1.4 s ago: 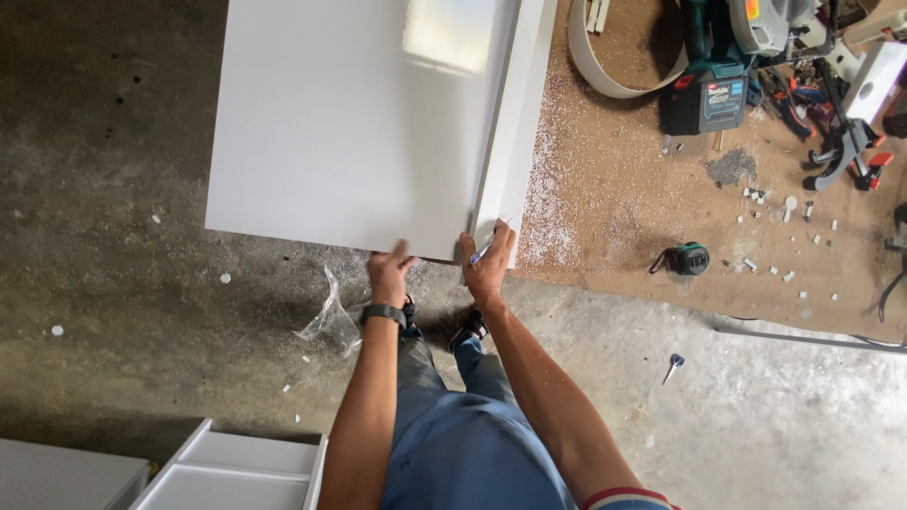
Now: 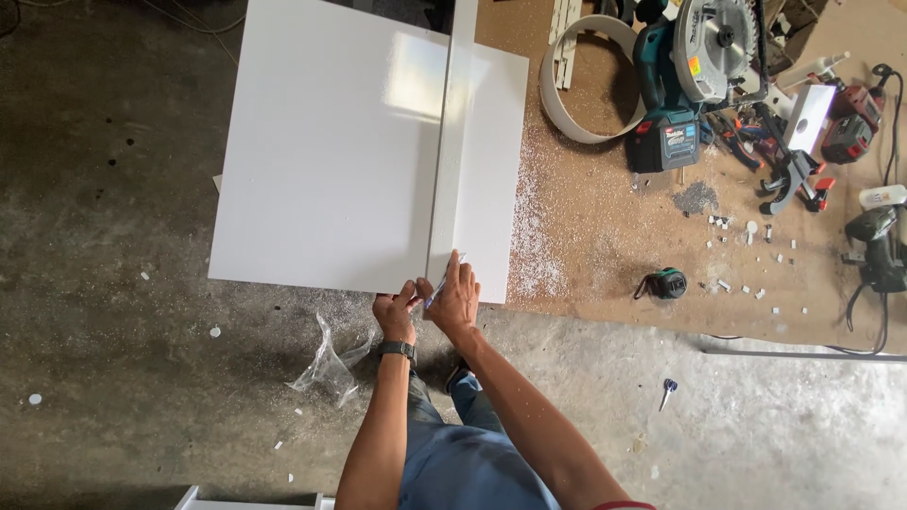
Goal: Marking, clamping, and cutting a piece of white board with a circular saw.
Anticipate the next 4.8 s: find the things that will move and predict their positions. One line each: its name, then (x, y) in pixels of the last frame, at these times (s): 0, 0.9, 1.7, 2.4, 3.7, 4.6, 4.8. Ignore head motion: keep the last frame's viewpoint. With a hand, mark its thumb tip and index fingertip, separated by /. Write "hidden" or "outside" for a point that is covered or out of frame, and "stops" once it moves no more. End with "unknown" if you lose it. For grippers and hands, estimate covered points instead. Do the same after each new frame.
white square board: (368, 153) (364, 155) (352, 166) (358, 176) (357, 177) (361, 168) (360, 167)
long white straightedge bar: (455, 106) (443, 104) (425, 132) (428, 149) (424, 140) (431, 132) (428, 126)
left hand: (410, 282)/(399, 274) (221, 273)/(232, 260) (395, 294)/(402, 300) (399, 289)/(403, 289) (440, 292)/(400, 281) (432, 286)/(416, 281) (436, 285)/(424, 284)
right hand: (418, 282)/(457, 252) (427, 279)/(458, 252) (429, 279)/(455, 258) (422, 277)/(451, 263) (425, 275)/(450, 264) (430, 276)/(450, 262) (439, 275)/(455, 261)

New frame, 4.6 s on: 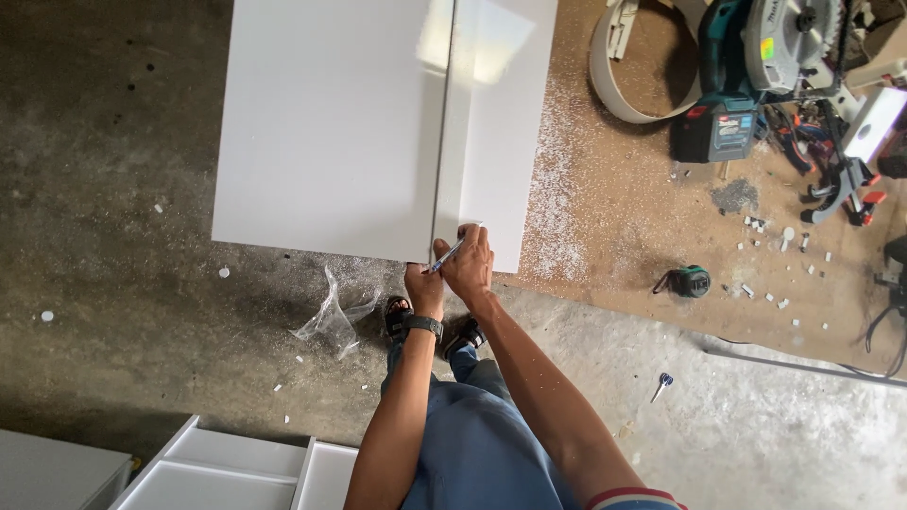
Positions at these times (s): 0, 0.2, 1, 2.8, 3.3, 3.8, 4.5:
white square board: (380, 116) (379, 115) (346, 125) hidden (396, 141) (402, 143) (383, 139)
long white straightedge bar: (459, 85) (456, 78) (434, 71) hidden (452, 97) (462, 95) (457, 86)
blue and white pen: (445, 256) (460, 255) (487, 247) (595, 232) stops
black bar clamp with orange pads: hidden hidden outside outside outside (556, 321) (493, 311)
left hand: (440, 251)/(425, 244) (444, 251)/(433, 248) (425, 275)/(415, 268) unknown
right hand: (439, 241)/(462, 230) (448, 242)/(466, 228) (496, 235)/(510, 218) outside (750, 1)/outside (554, 347)/(525, 328) (495, 334)/(484, 322)

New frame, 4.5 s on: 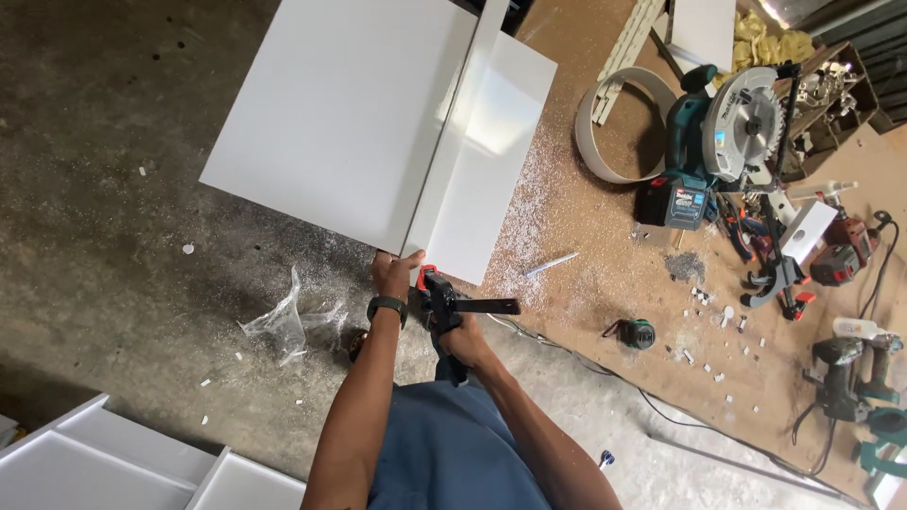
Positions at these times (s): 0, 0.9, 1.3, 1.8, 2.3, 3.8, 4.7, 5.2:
white square board: (383, 130) (393, 127) (394, 127) (397, 127) (397, 124) (397, 117) (399, 124) (391, 124)
black bar clamp with orange pads: (446, 305) (434, 314) (429, 313) (429, 315) (431, 309) (442, 301) stops
right hand: (443, 344)/(435, 330) (417, 332)/(424, 313) (410, 342)/(425, 314) (415, 337)/(426, 319) (417, 329)/(426, 307) (429, 316)/(434, 300) (442, 317)/(434, 306) (446, 325)/(435, 314)

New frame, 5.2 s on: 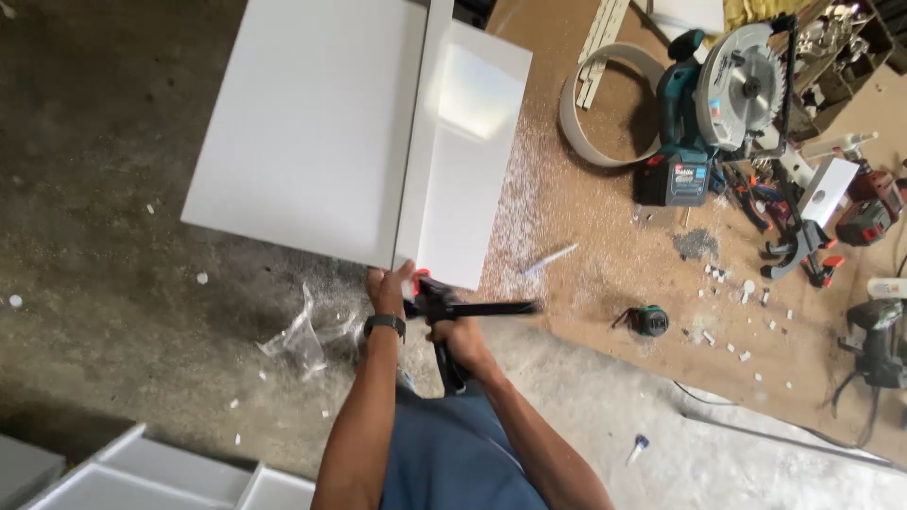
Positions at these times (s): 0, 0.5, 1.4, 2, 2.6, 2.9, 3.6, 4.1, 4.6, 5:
white square board: (361, 139) (364, 142) (367, 128) (377, 129) (356, 130) (359, 128) (365, 119) (350, 119) stops
long white straightedge bar: (427, 111) (427, 113) (429, 103) (435, 102) (425, 99) (426, 92) (447, 105) (444, 128) stops
black bar clamp with orange pads: (442, 307) (457, 327) (560, 226) stops
left hand: (412, 264)/(392, 245) (414, 262)/(396, 252) (414, 267)/(397, 254) (302, 269)/(315, 262) (223, 178)/(230, 184) (224, 174)/(230, 180) stops
right hand: (445, 328)/(434, 319) (463, 353)/(457, 350) (463, 227)/(512, 179) (413, 214)/(462, 193) (399, 206)/(452, 187) (389, 213)/(439, 195) (402, 215)/(438, 202) (409, 210)/(448, 189) stops

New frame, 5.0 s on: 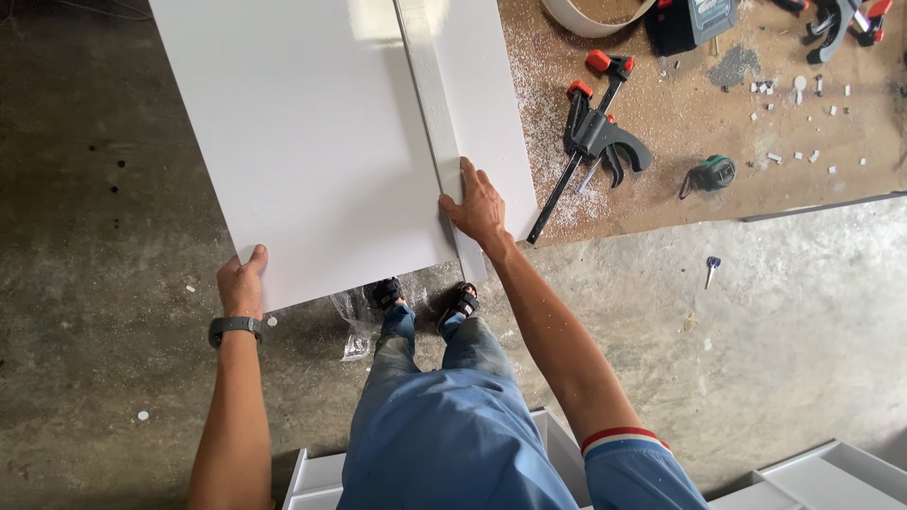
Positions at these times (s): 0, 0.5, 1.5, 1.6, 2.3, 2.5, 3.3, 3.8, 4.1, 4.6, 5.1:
white square board: (347, 130) (354, 123) (352, 136) (354, 139) (364, 148) (363, 147) (359, 140) (358, 139) (356, 136) (363, 123) (361, 130)
long white straightedge bar: (432, 92) (431, 76) (431, 99) (431, 99) (440, 112) (439, 111) (432, 98) (432, 96) (439, 94) (577, 62) (386, 96)
right hand: (442, 200)/(467, 159) (442, 201)/(469, 152) (569, 176)/(599, 139) (586, 176)/(632, 141) (442, 219)/(477, 198) (449, 217)/(477, 197) (449, 219)/(477, 198) (453, 218)/(476, 212) (453, 210)/(460, 208) (544, 233)/(569, 199) (465, 292)/(472, 256)

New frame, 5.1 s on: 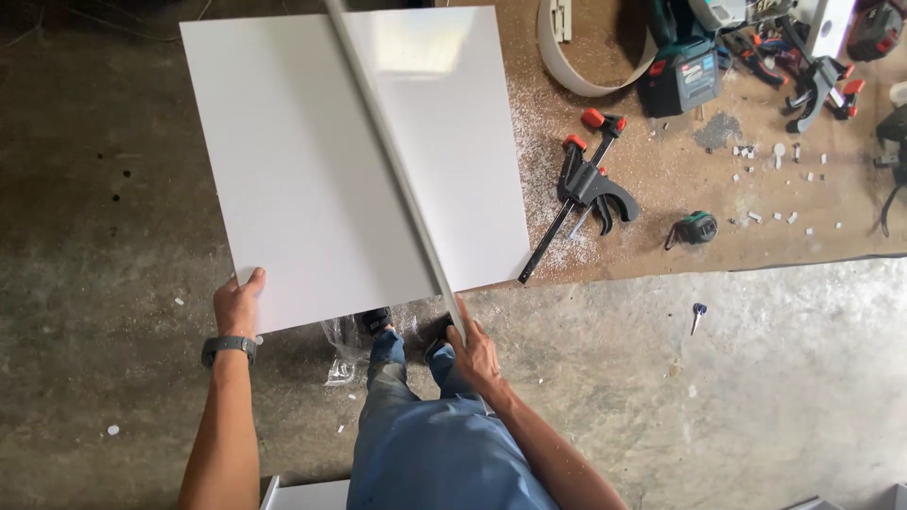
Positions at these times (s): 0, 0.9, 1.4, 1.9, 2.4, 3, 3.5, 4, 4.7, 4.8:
long white straightedge bar: (385, 135) (732, 106) (775, 0) (494, 172) (454, 151) (445, 124) (439, 126) (437, 129) (436, 139) (437, 139)
right hand: (448, 327)/(457, 293) (559, 310)/(568, 292) (742, 16)/outside (482, 179)/(489, 136) (437, 189)/(474, 139) (440, 204)/(469, 161) (436, 225)/(471, 176) (441, 236)/(472, 194) stops

